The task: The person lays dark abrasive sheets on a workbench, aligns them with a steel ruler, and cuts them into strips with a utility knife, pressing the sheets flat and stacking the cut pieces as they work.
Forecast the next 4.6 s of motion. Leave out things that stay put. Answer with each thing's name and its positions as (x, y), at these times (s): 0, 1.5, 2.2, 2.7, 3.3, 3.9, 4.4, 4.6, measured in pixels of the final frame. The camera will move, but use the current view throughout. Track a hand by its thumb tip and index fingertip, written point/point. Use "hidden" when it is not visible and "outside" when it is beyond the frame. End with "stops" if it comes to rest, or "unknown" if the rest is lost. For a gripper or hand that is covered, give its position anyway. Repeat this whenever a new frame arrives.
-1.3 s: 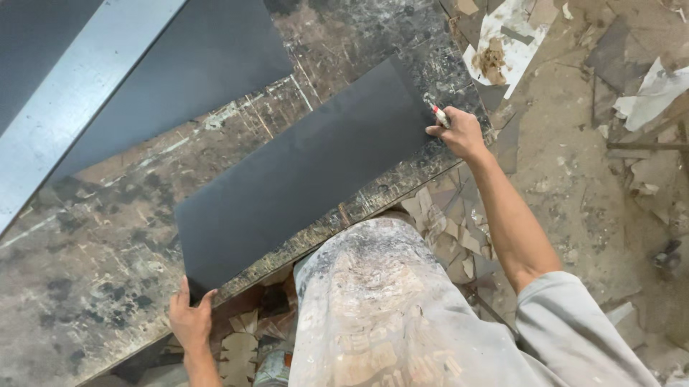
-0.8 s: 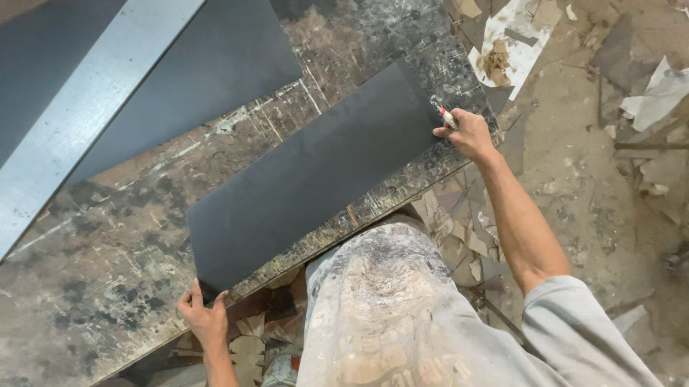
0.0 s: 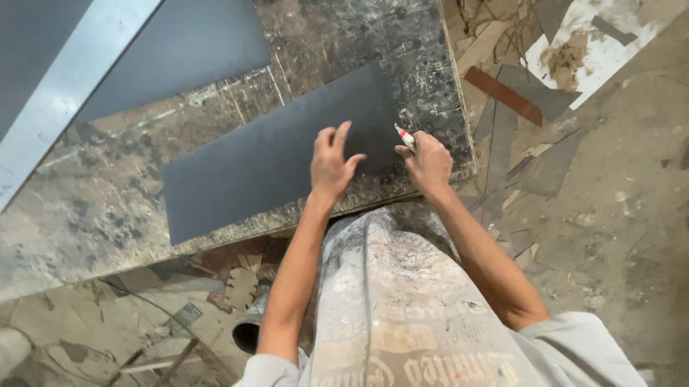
short dark sheet with angled end: (282, 159) (262, 171) stops
red and white utility knife: (408, 140) (371, 91) (406, 191) (393, 131) (369, 91) (369, 93) (374, 104) (397, 166)
left hand: (362, 159)/(345, 123) (381, 162)/(369, 98) (384, 172)/(370, 110) (379, 163)/(366, 96) (383, 166)/(370, 100) (384, 170)/(371, 106) stops
right hand: (398, 148)/(416, 146) (379, 95)/(394, 108) (413, 203)/(428, 211) (401, 133)/(408, 143) (377, 94)/(392, 105) (380, 101)/(396, 112) (388, 120)/(405, 127) (407, 181)/(421, 190)

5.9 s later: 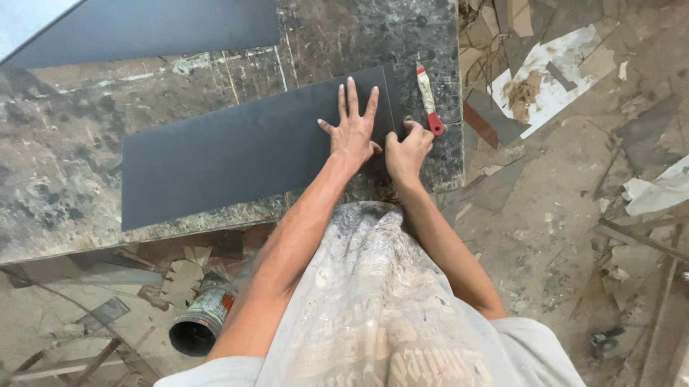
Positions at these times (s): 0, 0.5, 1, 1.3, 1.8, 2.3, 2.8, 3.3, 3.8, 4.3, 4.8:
short dark sheet with angled end: (256, 151) (256, 151) (256, 151) (256, 151) (257, 145) (256, 149) (270, 150) (269, 131) (299, 119) (287, 87) (283, 92)
thin dark offcut strip: (394, 102) (394, 101) (425, 96) (576, 56) hidden hidden hidden hidden hidden hidden hidden
left hand: (377, 151)/(377, 86) (378, 155)/(380, 92) (382, 160)/(384, 99) (383, 156)/(386, 94) (171, 172)/(118, 175) (176, 209)/(124, 200) (177, 214)/(164, 209) (230, 239)/(226, 234) (287, 234)/(295, 227) (291, 226)/(293, 215) (279, 225)/(271, 220)
right hand: (392, 135)/(408, 122) (397, 126)/(410, 122) (424, 121)/(428, 125) (453, 115)/(467, 97) (414, 116)/(420, 99) (394, 104)/(408, 99) (405, 105)/(413, 92) (391, 19)/outside (357, 103)/(353, 101) (324, 98)/(320, 92) (363, 112)/(361, 101)

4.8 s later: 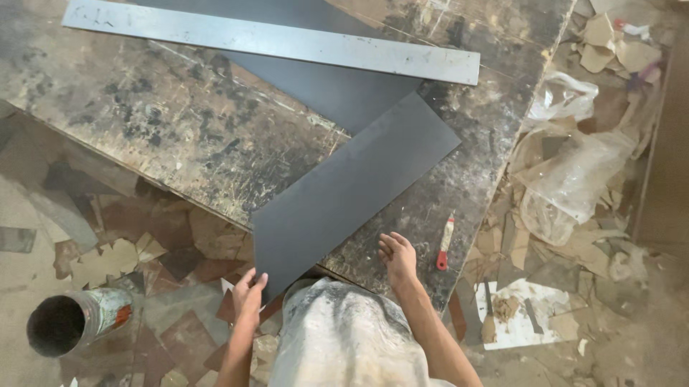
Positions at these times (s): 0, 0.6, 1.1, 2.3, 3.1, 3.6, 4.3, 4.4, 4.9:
short dark sheet with angled end: (344, 188) (288, 195) (294, 199) (217, 201) stops
long dark sheet: (291, 70) (291, 70) (291, 70) (291, 70) (217, 5) outside (176, 47) (188, 59) (228, 86)
long steel ruler: (271, 41) (271, 41) (271, 41) outside outside stops
left hand: (266, 272)/(262, 264) (158, 207)/(130, 193) (320, 113)/(304, 93) (321, 129)/(310, 116) (324, 125)/(308, 109) (330, 104)/(308, 85) (202, 132)/(229, 124) (246, 137)/(257, 141) (248, 136)/(248, 143)
right hand: (390, 237)/(391, 230) (407, 211)/(415, 203) (383, 172)/(391, 163) (325, 25)/(340, 5) (389, 97)/(401, 84) (405, 103)/(412, 111) (377, 186)/(378, 189) (388, 203)/(388, 204) (384, 198)/(386, 195)

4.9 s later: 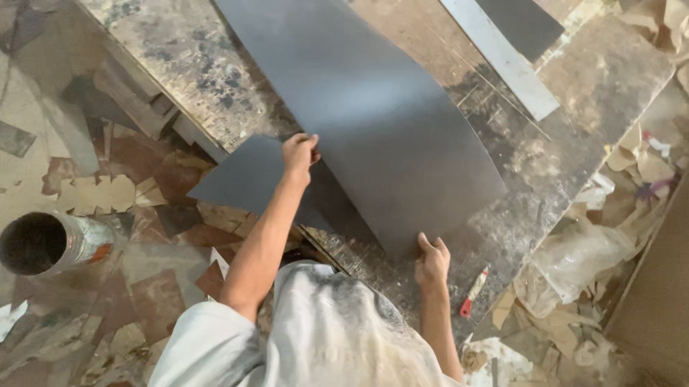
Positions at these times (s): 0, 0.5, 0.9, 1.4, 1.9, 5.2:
short dark sheet with angled end: (269, 188) (269, 188) (269, 188) (269, 188) (269, 188) (511, 155)
long dark sheet: (328, 81) (301, 70) (291, 74) (305, 96) (335, 121) (289, 76)
red and white utility knife: (475, 291) (475, 291) (475, 291) (475, 291) (467, 294) (443, 272)
left hand: (319, 130)/(316, 137) (342, 203)/(339, 212) (337, 180)/(335, 186) (299, 194)/(310, 199) (291, 171)/(298, 171) (337, 209)/(350, 205)
right hand: (423, 231)/(425, 228) (456, 290)/(456, 286) (458, 261)/(459, 266) (378, 236)/(374, 232) (449, 308)/(466, 308) (657, 265)/(642, 237)

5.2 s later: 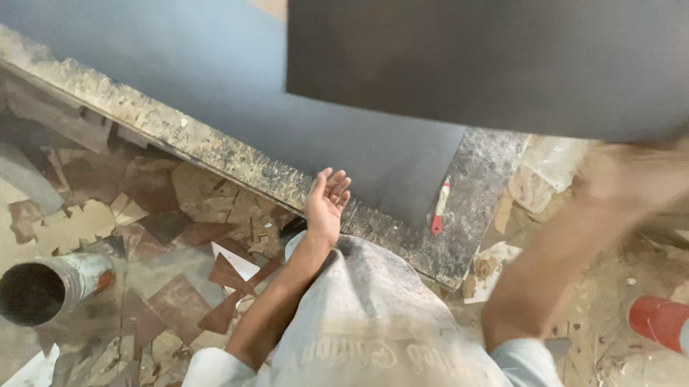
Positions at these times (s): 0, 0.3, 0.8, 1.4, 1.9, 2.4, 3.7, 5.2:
short dark sheet with angled end: (484, 65) (363, 142) (356, 147) (372, 31) (405, 29) (426, 98) (323, 149) (365, 193)
long dark sheet: (205, 81) (205, 81) (205, 81) (205, 81) (205, 81) (205, 81) (205, 81) (186, 81)
red and white utility knife: (441, 204) hidden hidden hidden hidden hidden (468, 196) hidden
left hand: (318, 174)/(330, 166) (270, 169)/(285, 165) (289, 166)/(293, 166) (280, 43)/(282, 40) (314, 178)/(317, 173) (288, 168)/(293, 164) (247, 130)/(247, 152) (259, 159)/(258, 160)
right hand: (655, 138)/(635, 113) (451, 175)/(440, 163) (431, 185)/(434, 184) (462, 108)/(454, 104) (476, 79)/(466, 73) (458, 162)/(450, 155) (460, 203)/(471, 198) (472, 236)/(475, 223)

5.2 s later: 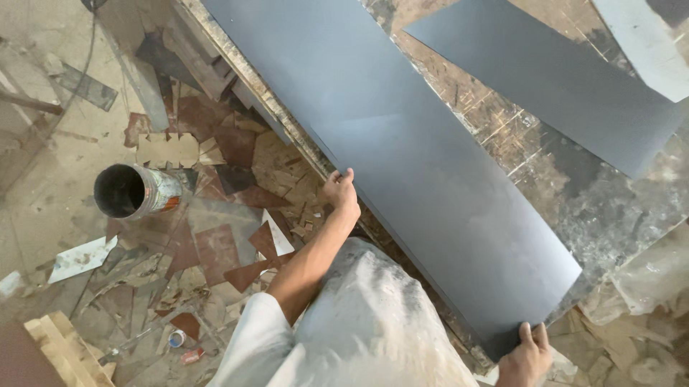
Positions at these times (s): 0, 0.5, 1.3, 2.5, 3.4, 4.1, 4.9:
short dark sheet with angled end: (431, 231) (404, 197) (409, 208) (370, 192) stops
long dark sheet: (355, 102) (340, 81) (369, 124) (383, 127) (379, 116) (377, 109) (374, 109)
left hand: (349, 163)/(347, 163) (319, 141)/(317, 143) (309, 142)/(298, 139) (277, 129)/(267, 123) stops
right hand: (525, 321)/(533, 310) (494, 276)/(512, 270) (484, 287)/(498, 283) (458, 296)/(465, 293) (429, 322)/(463, 298) (438, 316)/(453, 304) (437, 313)/(439, 308)

